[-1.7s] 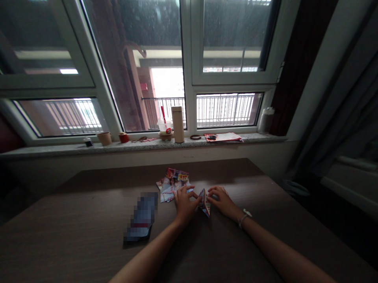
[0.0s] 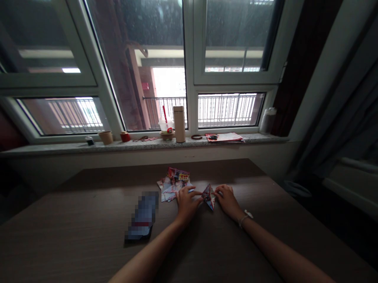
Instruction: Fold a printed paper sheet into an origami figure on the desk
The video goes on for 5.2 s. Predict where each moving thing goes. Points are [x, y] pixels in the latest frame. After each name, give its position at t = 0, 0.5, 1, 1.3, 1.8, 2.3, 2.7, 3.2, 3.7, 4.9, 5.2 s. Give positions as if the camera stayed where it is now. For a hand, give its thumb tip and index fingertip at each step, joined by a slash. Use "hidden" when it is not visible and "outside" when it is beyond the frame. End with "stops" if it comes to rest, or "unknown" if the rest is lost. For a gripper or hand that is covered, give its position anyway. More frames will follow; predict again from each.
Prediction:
right hand: [216, 193]/[214, 194] [214, 194]/[212, 196] [211, 196]/[210, 197] [210, 198]/[209, 199] [212, 196]/[211, 197] [211, 197]/[210, 199] [210, 199]/[210, 200] stops

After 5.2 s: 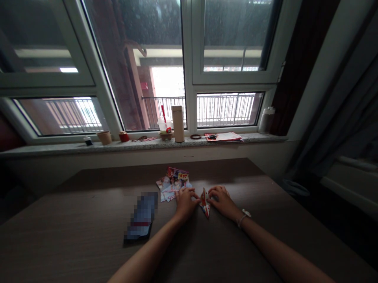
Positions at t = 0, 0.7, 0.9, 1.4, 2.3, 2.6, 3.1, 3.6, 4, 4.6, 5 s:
folded printed origami paper: [204, 203] [204, 202] [205, 203] [204, 202] [205, 200] [205, 200] [205, 201] [205, 202] [205, 203] [210, 210] [209, 205]
right hand: [208, 199]/[208, 200] [208, 199]/[208, 200] [208, 199]/[208, 200] [207, 199]/[208, 199] [200, 200]/[207, 199] [201, 204]/[207, 199] [205, 217]/[207, 200] [207, 202]/[208, 200] [208, 200]/[209, 201] [209, 195]/[209, 196] [211, 191]/[209, 194]

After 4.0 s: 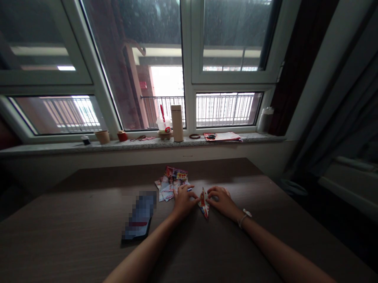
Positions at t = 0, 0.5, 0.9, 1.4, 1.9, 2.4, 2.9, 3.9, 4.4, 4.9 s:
folded printed origami paper: [204, 203] [209, 210] [208, 205] [205, 204] [205, 205] [203, 208] [203, 209] [202, 204] stops
left hand: [198, 200]/[198, 200] [202, 204]/[202, 204] [201, 202]/[201, 202] [200, 199]/[201, 199] [199, 199]/[200, 200] [200, 198]/[199, 199] [200, 197]/[200, 198] [198, 194]/[199, 192] [198, 202]/[198, 200] [199, 201]/[198, 201]
right hand: [207, 199]/[207, 201] [208, 195]/[208, 195] [210, 191]/[208, 194] [207, 197]/[207, 199] [206, 198]/[206, 200] [205, 200]/[205, 201] stops

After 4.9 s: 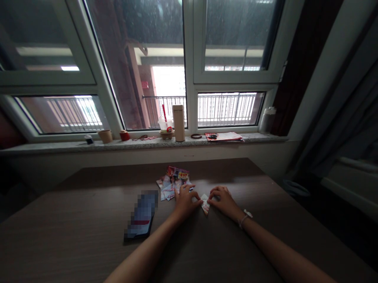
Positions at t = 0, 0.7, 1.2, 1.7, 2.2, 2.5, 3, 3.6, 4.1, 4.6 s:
left hand: [200, 201]/[200, 200] [202, 199]/[202, 197] [202, 199]/[202, 198] [199, 200]/[201, 198] [200, 201]/[201, 200] [200, 203]/[201, 200] [201, 202]/[201, 201] [205, 210]/[201, 200] [203, 212]/[200, 200] [198, 202]/[199, 200]
right hand: [208, 201]/[209, 200] [207, 198]/[207, 198] [206, 198]/[207, 197] [210, 199]/[207, 198] [209, 200]/[208, 199] [209, 203]/[208, 200] [208, 203]/[207, 198] [207, 205]/[207, 198] [207, 207]/[207, 197] [206, 212]/[207, 197]

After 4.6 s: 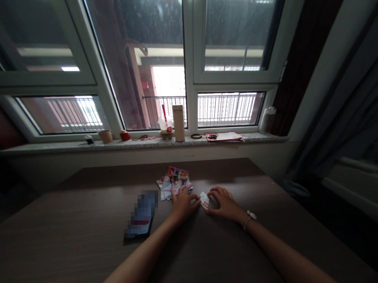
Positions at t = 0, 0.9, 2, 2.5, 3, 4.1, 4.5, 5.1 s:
folded printed origami paper: [204, 200] [203, 205] [207, 191] [203, 196] [205, 201] stops
left hand: [198, 202]/[199, 200] [197, 198]/[198, 200] [194, 193]/[194, 190] [198, 196]/[194, 195] [198, 199]/[199, 197] [200, 198]/[198, 199] [199, 202]/[199, 199] [198, 204]/[199, 199]
right hand: [207, 212]/[207, 197] [206, 210]/[206, 198] [214, 194]/[215, 196] [210, 199]/[211, 202] [210, 199]/[207, 198] [209, 205]/[206, 197] [208, 205]/[204, 197] [212, 200]/[210, 200]

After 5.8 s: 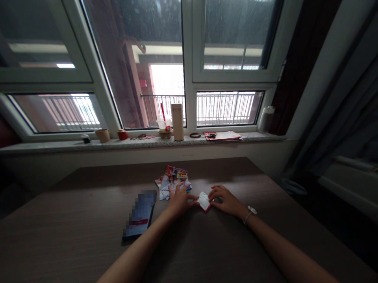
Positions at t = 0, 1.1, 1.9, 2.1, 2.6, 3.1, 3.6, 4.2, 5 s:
right hand: [211, 203]/[210, 204] [211, 198]/[209, 199] [208, 196]/[206, 199] [207, 195]/[205, 196] [207, 195]/[207, 198] [207, 197]/[207, 197] [207, 197]/[207, 194] stops

